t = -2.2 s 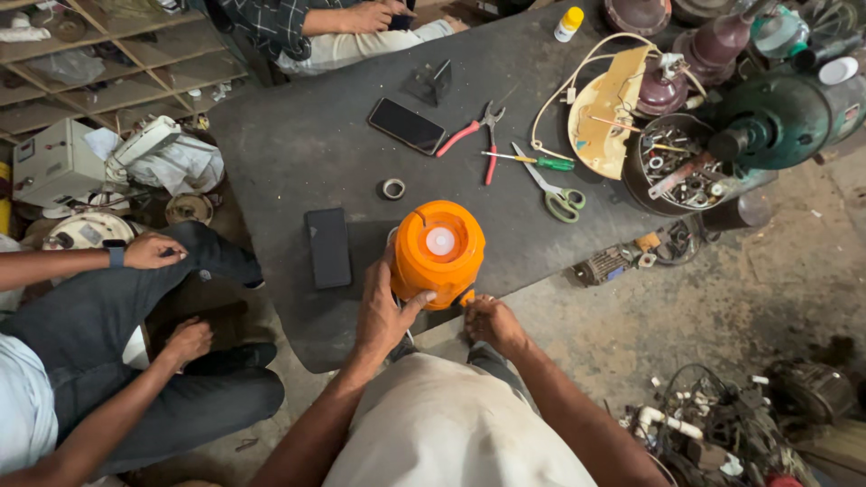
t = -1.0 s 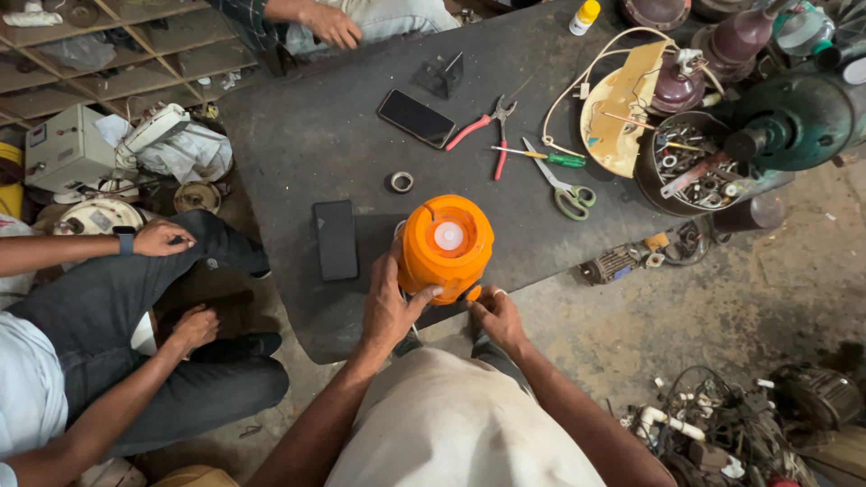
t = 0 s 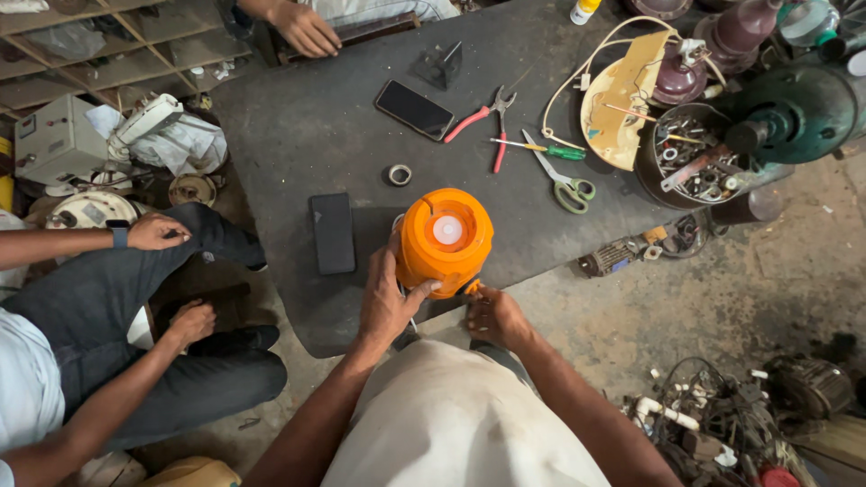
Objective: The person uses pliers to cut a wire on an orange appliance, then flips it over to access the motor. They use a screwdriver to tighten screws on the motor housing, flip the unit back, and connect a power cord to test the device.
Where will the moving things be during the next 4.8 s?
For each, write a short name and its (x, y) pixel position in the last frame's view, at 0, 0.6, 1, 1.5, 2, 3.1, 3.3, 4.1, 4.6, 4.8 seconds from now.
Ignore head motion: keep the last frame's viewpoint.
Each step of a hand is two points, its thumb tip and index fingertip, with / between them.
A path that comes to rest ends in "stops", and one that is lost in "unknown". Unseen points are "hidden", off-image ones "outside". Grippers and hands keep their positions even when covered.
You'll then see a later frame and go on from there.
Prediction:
white power cord: (411, 323) (411, 323) (411, 323) (411, 323) (411, 323) (426, 312) (425, 314) (404, 321) (398, 318) (394, 314)
left hand: (438, 284)/(396, 231) (437, 283)/(396, 232) (437, 284)/(396, 233) (427, 291)/(391, 249) (363, 324)/(348, 320) (444, 321)/(432, 318) (439, 323)/(428, 315) (406, 333)/(393, 324) (388, 325)/(379, 322) (393, 329)/(381, 325)
right hand: (481, 285)/(471, 300) (477, 285)/(471, 298) (475, 284)/(472, 297) (475, 284)/(469, 295) (471, 285)/(469, 296) (467, 282)/(463, 293) (468, 281)/(462, 292) (467, 281)/(461, 292) (467, 294)/(457, 306) (453, 321)/(448, 323)

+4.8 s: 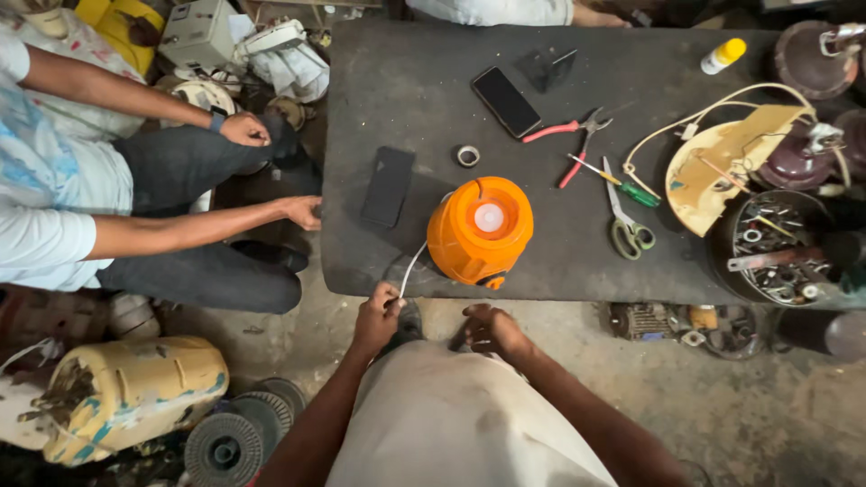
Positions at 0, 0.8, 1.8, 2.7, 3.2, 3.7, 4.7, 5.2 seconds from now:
white power cord: (410, 269) (355, 232) (404, 252) (424, 213) (457, 286) (532, 198) (478, 305) (504, 279)
left hand: (406, 295)/(397, 287) (365, 255)/(375, 244) (394, 306)/(390, 299) (425, 230)/(417, 234) (428, 398)/(423, 393) (481, 149)/(470, 147) (433, 326)/(434, 310) (438, 190)/(422, 195)
right hand: (464, 311)/(458, 313) (370, 243)/(376, 228) (423, 327)/(417, 314) (505, 276)/(510, 273) (456, 365)/(445, 356) (515, 233)/(516, 240) (501, 291)/(491, 291) (502, 260)/(512, 263)

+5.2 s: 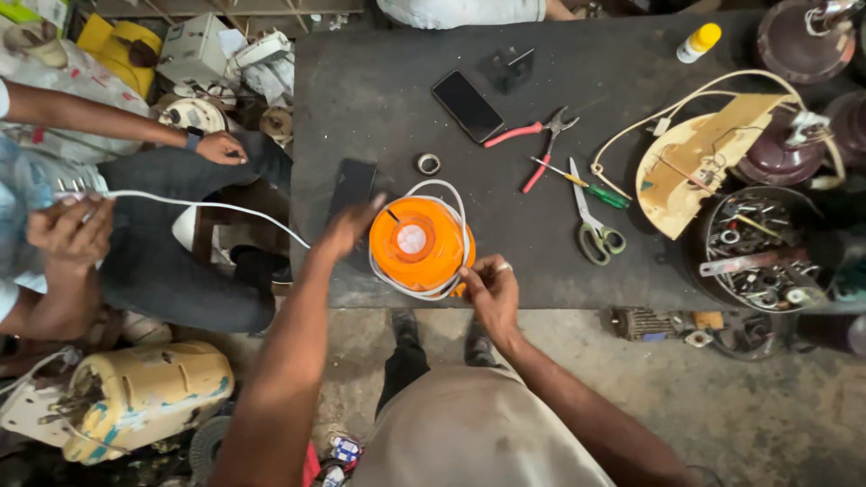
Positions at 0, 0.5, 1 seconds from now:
white power cord: (433, 295) (341, 362) (451, 288)
left hand: (393, 201)/(385, 204) (319, 379)/(317, 368) (380, 215)/(374, 211)
right hand: (461, 269)/(472, 271) (381, 359)/(356, 342) (458, 290)/(453, 299)

